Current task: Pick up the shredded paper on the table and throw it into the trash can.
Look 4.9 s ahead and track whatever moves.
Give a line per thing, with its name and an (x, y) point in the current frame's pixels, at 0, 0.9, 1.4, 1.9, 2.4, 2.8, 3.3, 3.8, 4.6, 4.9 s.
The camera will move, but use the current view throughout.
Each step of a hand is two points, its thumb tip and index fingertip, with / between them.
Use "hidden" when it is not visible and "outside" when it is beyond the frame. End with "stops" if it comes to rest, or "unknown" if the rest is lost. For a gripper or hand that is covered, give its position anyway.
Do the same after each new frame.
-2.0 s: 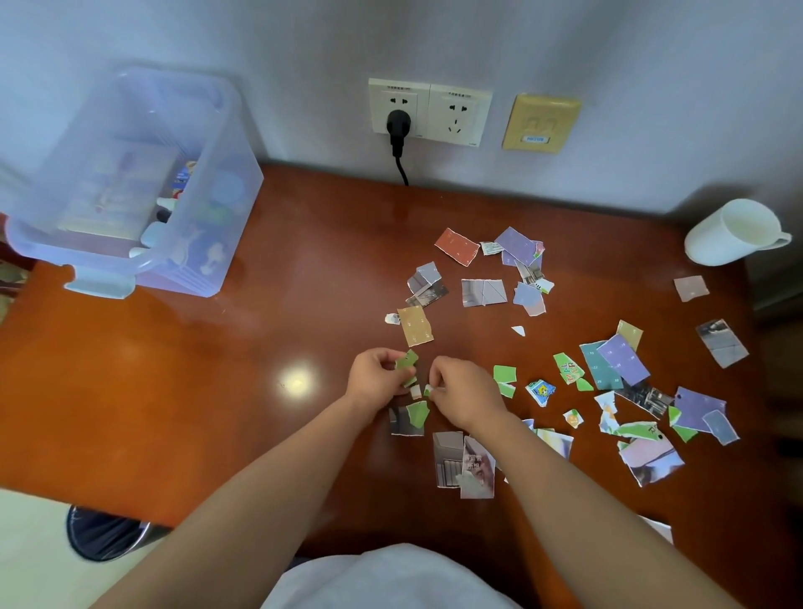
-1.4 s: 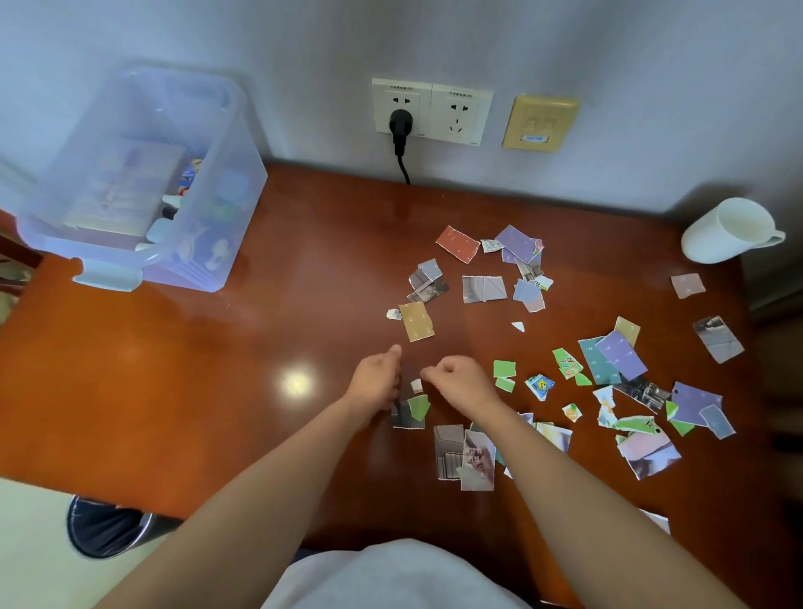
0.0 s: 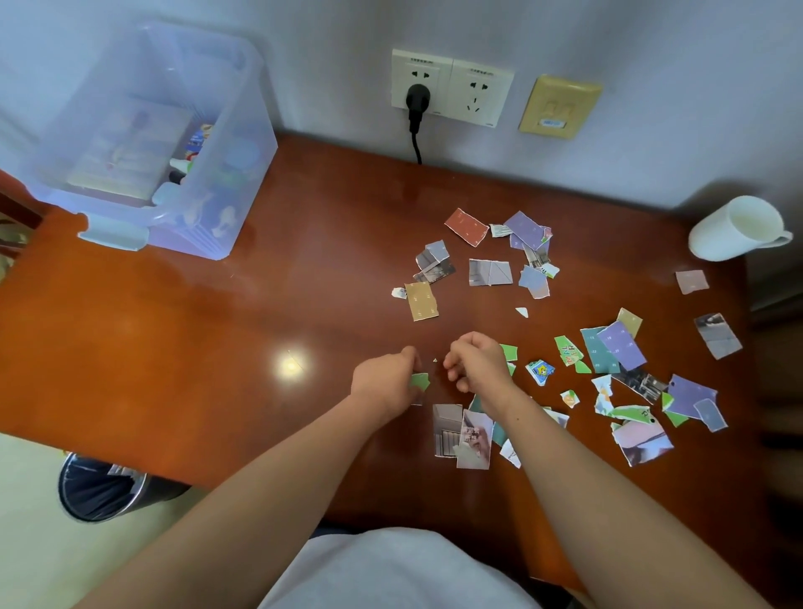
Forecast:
green paper scrap: (420, 380) (397, 353) hidden hidden hidden (381, 328) hidden hidden (402, 288) hidden
dark photo scrap: (408, 392) (408, 392) (408, 392) (411, 391) (394, 341) (386, 299) hidden hidden hidden hidden
tan paper scrap: (422, 300) (422, 300) (422, 300) (422, 300) (420, 301) (420, 302) (421, 303) (427, 303) (470, 278) hidden
left hand: (422, 383)/(413, 362) (389, 345)/(397, 361) (401, 366)/(403, 364) (410, 398)/(400, 372) (395, 340)/(395, 332) (378, 314)/(385, 296) (397, 292)/(394, 277) (406, 297)/(404, 294) (422, 252)/(428, 252) (441, 275)/(429, 240)
right hand: (454, 356)/(453, 354) (439, 355)/(435, 355) (437, 356)/(434, 356) (442, 372)/(427, 373) (436, 307)/(442, 324) (419, 297)/(436, 292) (421, 301)/(433, 290) (416, 304)/(436, 292) (467, 271)/(466, 258) (457, 254)/(454, 246)

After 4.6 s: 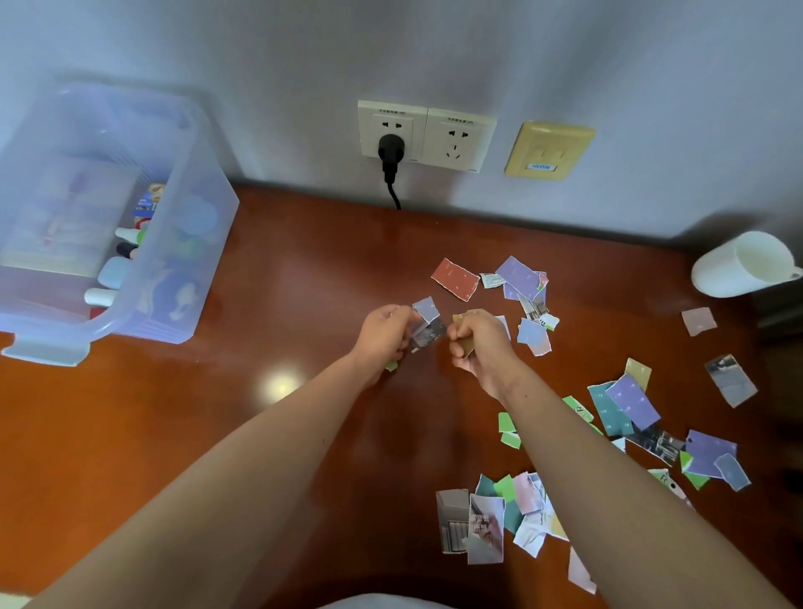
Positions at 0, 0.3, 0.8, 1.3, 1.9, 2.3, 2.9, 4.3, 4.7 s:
green paper scrap: (391, 365) hidden hidden hidden hidden hidden (414, 326) hidden hidden
gray photo scraps: (427, 321) (426, 318) (431, 327) (426, 327) (422, 328) (416, 308) (415, 287) hidden hidden
red paper scrap: (455, 279) (455, 279) (455, 279) (455, 279) (455, 279) (453, 278) (452, 286) (507, 322) (431, 345)
pale gray photo scrap: (502, 326) (502, 326) (502, 326) (502, 326) (502, 326) (502, 326) (502, 326) (452, 312) (361, 370)
left hand: (410, 321)/(417, 322) (433, 341)/(417, 300) (423, 340)/(419, 320) (424, 341)/(417, 315) (424, 340)/(418, 323) (430, 300)/(425, 310) (427, 285)/(422, 285) (459, 329)/(465, 347) (380, 389)/(391, 399)
right hand: (462, 339)/(459, 325) (449, 315)/(444, 306) (436, 332)/(436, 306) (431, 325)/(440, 313) (436, 339)/(432, 329) (453, 290)/(454, 287) (452, 285)/(466, 286) (489, 334)/(474, 322) (413, 374)/(392, 361)

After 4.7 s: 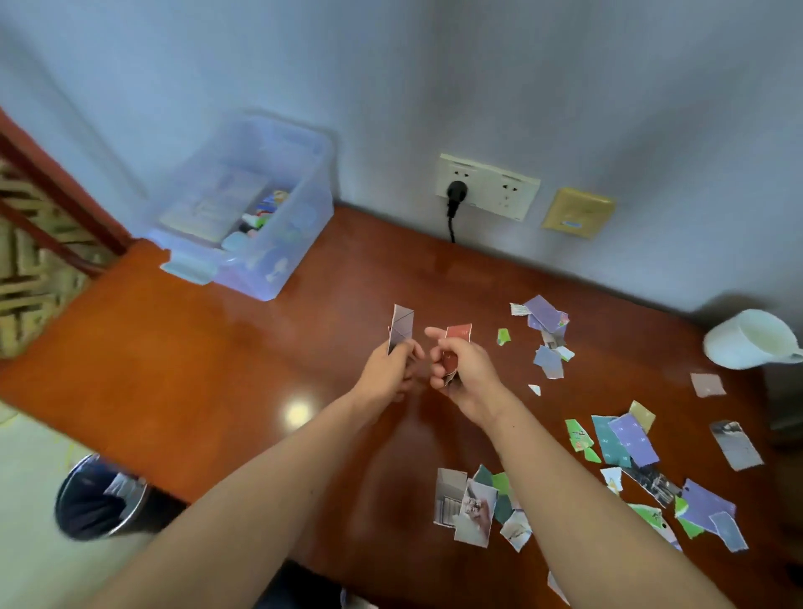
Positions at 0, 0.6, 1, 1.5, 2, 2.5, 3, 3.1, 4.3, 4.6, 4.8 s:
red paper scrap: (457, 343) (245, 345) (85, 371) (35, 420) (109, 459) (119, 488) (119, 488) hidden hidden hidden hidden
pale gray photo scrap: (401, 326) (52, 358) outside outside outside hidden hidden hidden hidden hidden hidden
left hand: (412, 349)/(419, 357) (167, 356)/(177, 373) (6, 396)/(17, 414) outside (58, 491)/(70, 485) (52, 515)/(86, 512) (5, 481)/(14, 473) outside (350, 361)/(362, 358) (422, 338)/(434, 341) (458, 328)/(471, 332)
right hand: (439, 348)/(425, 335) (185, 349)/(185, 349) outside outside (59, 478)/(50, 479) (69, 470)/(84, 468) outside/(8, 466) outside (370, 374)/(373, 353) (457, 364)/(463, 345) (506, 355)/(515, 341)

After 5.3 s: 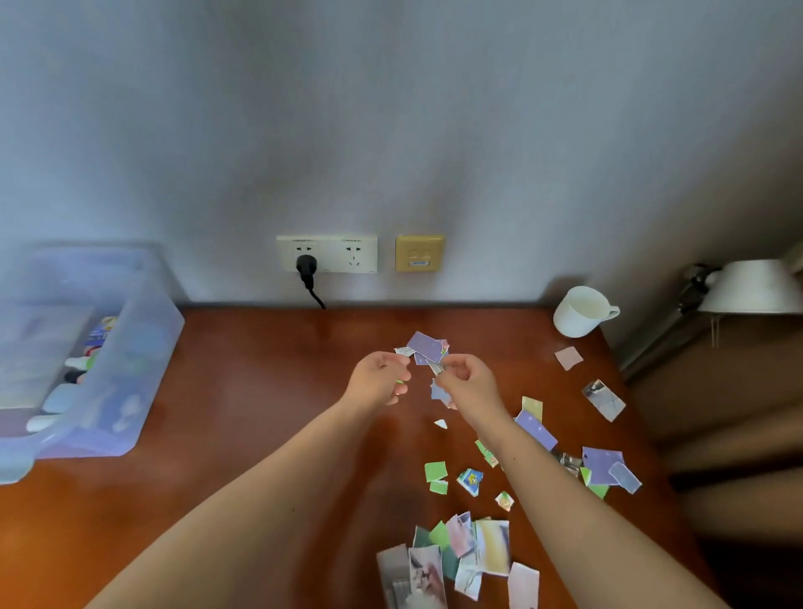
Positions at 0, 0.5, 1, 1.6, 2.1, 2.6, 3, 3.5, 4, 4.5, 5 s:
bunch of purple paper scraps: (427, 349) (426, 344) (425, 350) (442, 350) (418, 344) (393, 362) (374, 378) (371, 396) (352, 439) (344, 461) (345, 456)
small green patterned scrap: (398, 385) (398, 385) (398, 385) hidden hidden hidden (397, 380) (401, 388) (395, 407) stops
left hand: (396, 370)/(407, 365) (417, 353)/(406, 336) (408, 352)/(407, 352) (400, 358)/(412, 352) (401, 323)/(428, 347) (380, 337)/(391, 349) (372, 353)/(362, 366) (361, 364)/(358, 385) (352, 403)/(352, 400) (359, 424)/(351, 408) (360, 421)/(346, 430)
right hand: (441, 378)/(442, 362) (434, 349)/(439, 325) (429, 355)/(432, 332) (433, 364)/(443, 347) (411, 359)/(409, 343) (392, 349)/(385, 351) (400, 379)/(395, 367) (399, 391)/(399, 379) (403, 398)/(392, 392) (401, 408)/(396, 399) (403, 408)/(401, 395)

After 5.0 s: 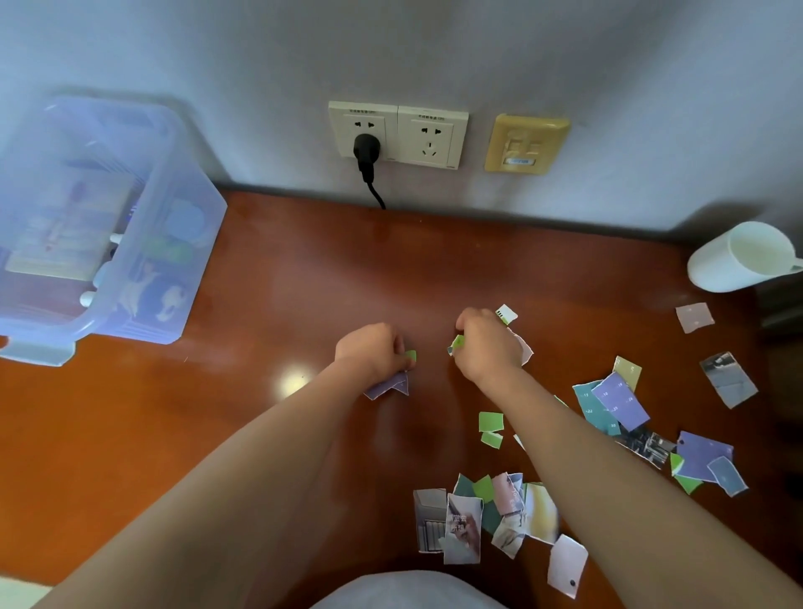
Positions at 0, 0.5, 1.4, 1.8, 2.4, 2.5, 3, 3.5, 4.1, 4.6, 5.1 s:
bunch of purple paper scraps: (390, 385) (418, 360) (463, 377) (466, 385) (465, 385) (468, 382) (461, 392) (455, 385) (298, 432) (80, 461) outside
blue and pink paper scraps: (523, 349) (523, 349) (523, 349) (518, 343) (511, 344) (511, 343) (498, 352) (493, 360) (252, 442) outside outside
small green patterned scrap: (457, 344) hidden hidden hidden hidden hidden hidden (515, 381) (344, 415) (64, 445) outside
tiny white triangular scrap: (506, 370) (506, 370) (506, 370) (506, 370) (506, 370) (506, 370) (503, 370) (509, 365) (318, 408) (17, 449) outside
left hand: (411, 353)/(394, 359) (431, 333)/(417, 337) (494, 339)/(490, 319) (507, 348)/(509, 315) (498, 347)/(490, 345) (487, 343)/(477, 353) (476, 352)/(466, 366) (475, 362)/(469, 379) (278, 422)/(257, 455) (1, 461)/outside outside
right hand: (463, 347)/(462, 330) (463, 342)/(465, 340) (504, 314)/(507, 308) (538, 315)/(533, 308) (518, 350)/(519, 353) (513, 363)/(514, 362) (511, 362)/(509, 356) (509, 367)/(516, 371) (323, 405)/(326, 416) (30, 444)/(24, 450) outside

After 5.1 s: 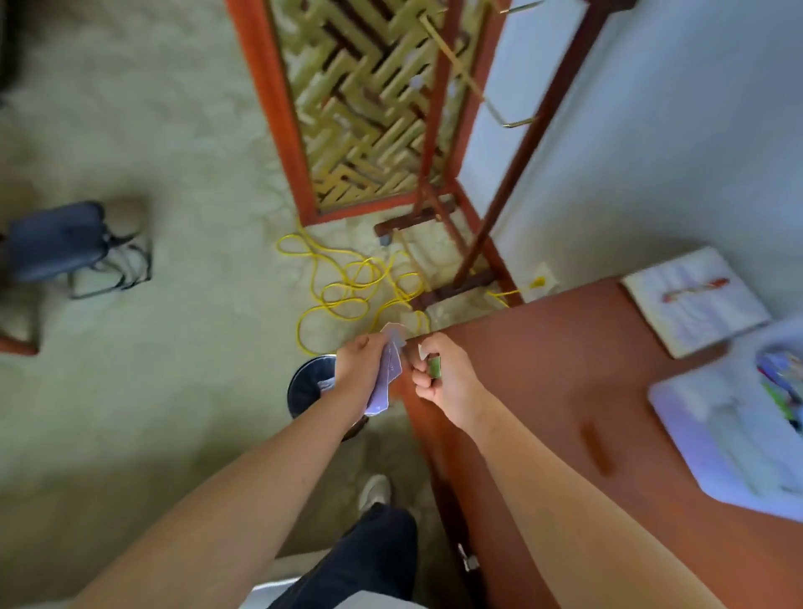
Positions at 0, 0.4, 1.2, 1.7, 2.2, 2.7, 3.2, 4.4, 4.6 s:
bunch of purple paper scraps: (384, 377) (312, 393) (322, 414) (329, 401) (329, 401) (329, 401) (329, 401) hidden hidden
blue and pink paper scraps: (394, 334) (307, 347) (310, 390) hidden hidden hidden hidden hidden hidden
small green patterned scrap: (434, 365) (352, 363) (338, 396) hidden hidden hidden hidden hidden hidden
tiny white triangular scrap: (423, 353) (338, 352) hidden hidden hidden hidden hidden hidden hidden
left hand: (386, 346)/(389, 361) (309, 344)/(317, 359) (305, 392)/(311, 399) (297, 390)/(308, 393) (318, 394)/(323, 390) (427, 474)/(442, 460) outside outside outside
right hand: (420, 357)/(428, 358) (344, 360)/(342, 356) (331, 385)/(327, 386) (330, 375)/(326, 377) (341, 387)/(338, 385) (481, 497)/(478, 483) outside outside outside

